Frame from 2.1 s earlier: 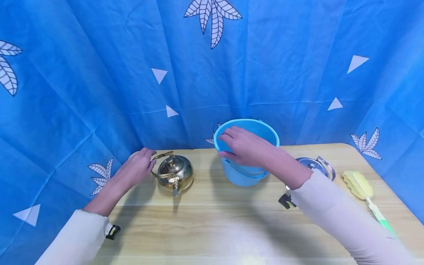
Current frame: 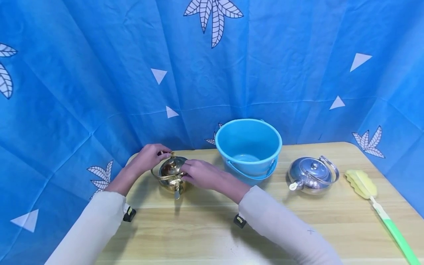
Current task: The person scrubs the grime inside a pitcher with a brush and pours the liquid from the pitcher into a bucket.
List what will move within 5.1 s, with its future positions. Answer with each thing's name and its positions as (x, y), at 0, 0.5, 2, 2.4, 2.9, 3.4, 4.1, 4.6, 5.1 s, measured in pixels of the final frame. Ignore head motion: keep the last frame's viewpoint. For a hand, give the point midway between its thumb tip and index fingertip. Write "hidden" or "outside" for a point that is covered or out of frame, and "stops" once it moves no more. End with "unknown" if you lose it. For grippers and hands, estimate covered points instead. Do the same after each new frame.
gold metal teapot: (175, 174) (174, 175) (180, 185) (186, 191) (191, 194) (194, 197) (202, 203) (207, 206) (211, 208)
gold teapot lid with knob: (174, 166) (173, 166) (179, 175) (185, 180) (190, 184) (193, 187) (200, 192) (206, 195) (210, 197)
left hand: (168, 154) (166, 154) (167, 167) (171, 172) (173, 176) (175, 180) (180, 190) (183, 192) (187, 195)
right hand: (178, 177) (172, 177) (184, 186) (193, 191) (198, 194) (203, 193) (216, 198) (222, 201) (227, 202)

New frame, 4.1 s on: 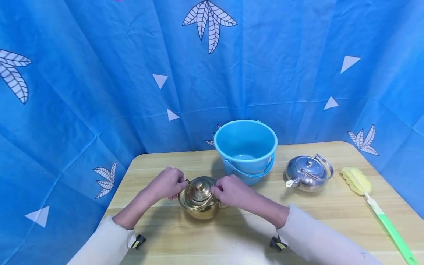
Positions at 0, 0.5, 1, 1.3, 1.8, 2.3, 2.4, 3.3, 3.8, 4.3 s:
gold metal teapot: (201, 199) (205, 201) (209, 203) (213, 204) (219, 206) (223, 206) (225, 207) (234, 207) (241, 209) (241, 209)
gold teapot lid with knob: (199, 189) (205, 191) (209, 193) (213, 194) (219, 196) (223, 197) (225, 197) (234, 197) (241, 198) (241, 199)
left hand: (181, 188) (184, 190) (188, 192) (192, 195) (197, 198) (201, 200) (202, 200) (211, 202) (217, 204) (219, 203)
right hand: (214, 195) (221, 197) (225, 198) (229, 197) (233, 200) (238, 200) (238, 200) (248, 199) (253, 201) (255, 202)

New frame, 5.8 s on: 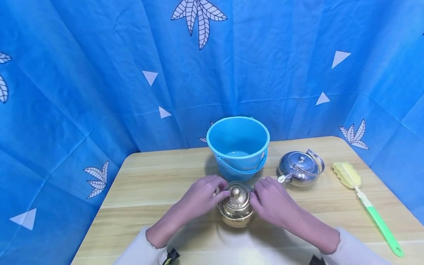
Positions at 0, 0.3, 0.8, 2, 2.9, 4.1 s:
gold teapot lid with knob: (237, 195) (237, 195) (237, 196) (237, 195) (235, 194) (219, 183)
left hand: (226, 191) (229, 191) (236, 194) (235, 192) (232, 188) (216, 178)

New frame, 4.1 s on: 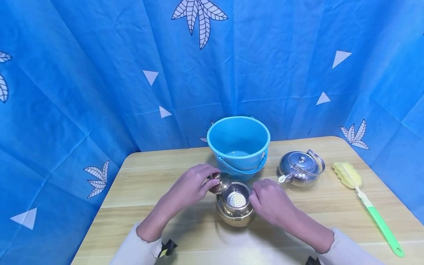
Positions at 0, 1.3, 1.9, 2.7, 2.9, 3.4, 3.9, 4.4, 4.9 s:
gold teapot lid with knob: (219, 183) (205, 174) (196, 175) (185, 176) (182, 176) (175, 175) (170, 175) (166, 175) (166, 175)
left hand: (217, 178) (201, 170) (193, 173) (182, 174) (178, 174) (172, 173) (165, 172) (162, 172) (161, 173)

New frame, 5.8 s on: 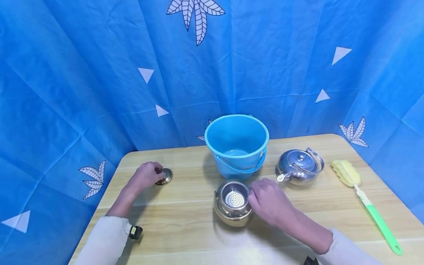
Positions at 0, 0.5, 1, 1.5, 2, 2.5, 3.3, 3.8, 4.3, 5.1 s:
left hand: (159, 172) (160, 170) (170, 169) (186, 172) (202, 175) (212, 182) (224, 189) (225, 189) (224, 188) (221, 189)

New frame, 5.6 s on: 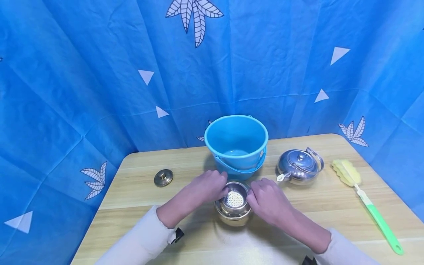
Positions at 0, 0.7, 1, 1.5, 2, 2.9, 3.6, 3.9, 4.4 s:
metal tea strainer basket: (234, 196) (234, 195) (234, 194) (233, 192) (231, 189) (221, 181) (213, 175) (208, 173) (199, 170)
left hand: (222, 188) (221, 190) (221, 190) (220, 189) (218, 186) (208, 178) (199, 174) (194, 173) (185, 170)

